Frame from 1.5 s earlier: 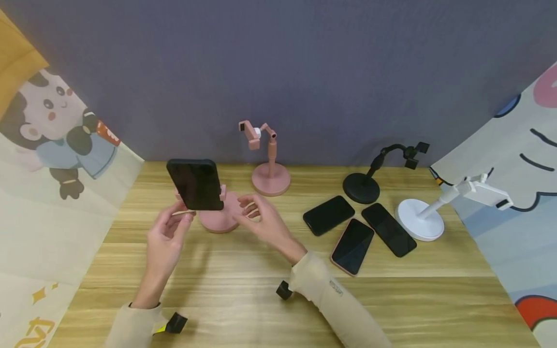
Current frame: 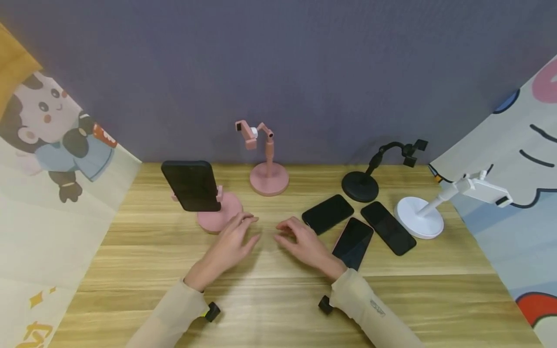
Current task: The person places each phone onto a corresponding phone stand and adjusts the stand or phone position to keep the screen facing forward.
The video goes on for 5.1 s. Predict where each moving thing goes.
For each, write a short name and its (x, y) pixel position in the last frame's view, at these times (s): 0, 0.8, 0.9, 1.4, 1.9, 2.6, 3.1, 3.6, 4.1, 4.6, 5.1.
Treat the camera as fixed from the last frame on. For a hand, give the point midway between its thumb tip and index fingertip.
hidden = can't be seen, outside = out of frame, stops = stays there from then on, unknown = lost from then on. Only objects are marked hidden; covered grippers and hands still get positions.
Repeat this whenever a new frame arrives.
pink phone stand: (270, 159) (270, 159) (270, 159) (270, 159) (269, 160) (270, 165) (269, 171) (268, 178) (268, 183) (270, 190) (271, 193)
left hand: (260, 229) (268, 197) (269, 196) (271, 192) (271, 194) (278, 203) (281, 207) (284, 217) (287, 221) (288, 228) (290, 230)
right hand: (278, 235) (290, 233) (290, 232) (287, 211) (283, 196) (277, 180) (273, 173) (270, 167) (273, 173) (279, 178) (282, 179)

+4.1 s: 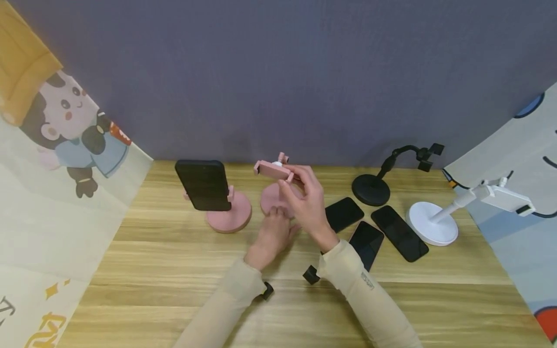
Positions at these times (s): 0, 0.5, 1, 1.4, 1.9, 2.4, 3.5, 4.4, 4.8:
pink phone stand: (278, 184) (280, 191) (281, 194) stops
left hand: (296, 223) (297, 229) (299, 232) (300, 232) (300, 231) (298, 231) (302, 258) (294, 279) (293, 283)
right hand: (284, 174) (290, 179) (293, 181) (295, 182) (295, 183) (296, 183) (314, 205) (325, 220) (325, 225)

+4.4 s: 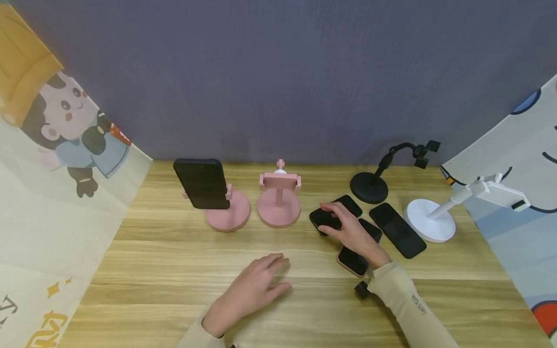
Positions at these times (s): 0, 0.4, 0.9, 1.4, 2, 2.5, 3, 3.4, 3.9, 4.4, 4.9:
black smartphone: (336, 215) (336, 215) (336, 215) (332, 213) (329, 214) (318, 218) (314, 224) hidden hidden hidden hidden
left hand: (292, 276) (291, 281) (292, 282) (292, 284) (294, 285) (296, 278) (295, 263) (296, 255) (298, 251) (294, 247) (292, 246)
right hand: (323, 218) (323, 223) (325, 222) (325, 223) (318, 224) (310, 223) (307, 227) (303, 231) (302, 230) (308, 227) (307, 226)

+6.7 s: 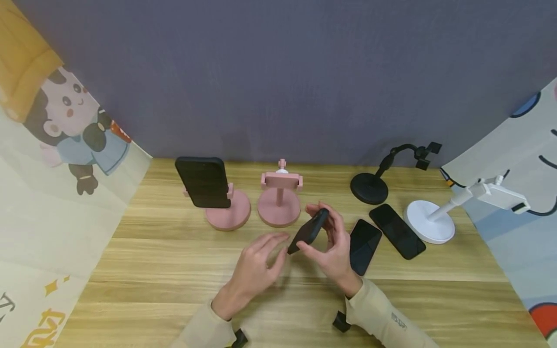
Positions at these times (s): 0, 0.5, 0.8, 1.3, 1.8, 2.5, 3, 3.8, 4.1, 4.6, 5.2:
pink phone stand: (280, 194) (280, 194) (280, 194) (280, 194) (280, 194) (280, 194) (280, 194) (277, 192) (273, 187) (277, 219) (279, 216)
black smartphone: (308, 231) (310, 233) (307, 235) (305, 237) (302, 234) (293, 224) (292, 203) (290, 193) (287, 190) (286, 186) (290, 183)
left hand: (290, 246) (280, 225) (277, 210) (269, 184) (270, 179) (269, 178) (270, 179) (269, 179) (270, 180) stops
right hand: (312, 223) (313, 225) (310, 227) (308, 229) (304, 227) (294, 219) (293, 199) (288, 187) (285, 181) (285, 173) (290, 169)

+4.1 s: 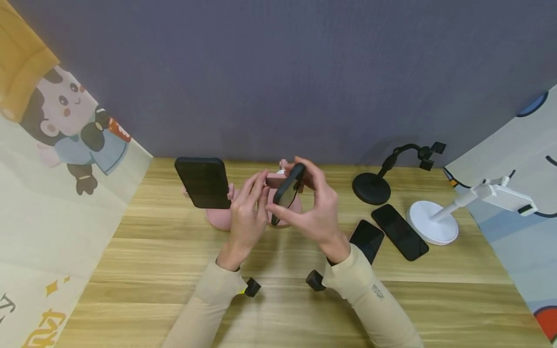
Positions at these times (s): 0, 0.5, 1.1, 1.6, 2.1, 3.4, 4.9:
pink phone stand: (274, 188) (278, 220) (280, 218) (279, 215) stops
black smartphone: (288, 191) (287, 187) (291, 184) (295, 180) (295, 179) (298, 176) (295, 180)
right hand: (286, 183) (286, 174) (291, 170) (296, 166) (296, 163) (299, 159) (311, 180)

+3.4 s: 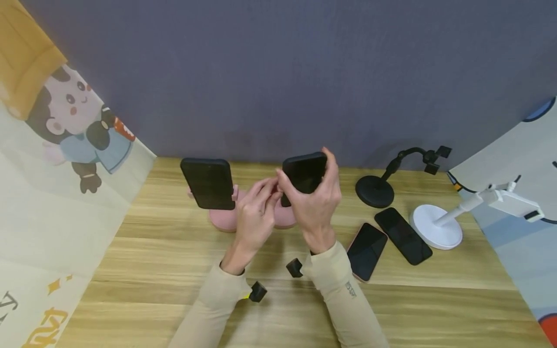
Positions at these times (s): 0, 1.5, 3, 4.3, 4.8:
black smartphone: (303, 178) (299, 182) (288, 182) stops
left hand: (283, 186) (281, 186) (269, 180) (267, 184) (267, 189)
right hand: (304, 161) (315, 182) (305, 187) stops

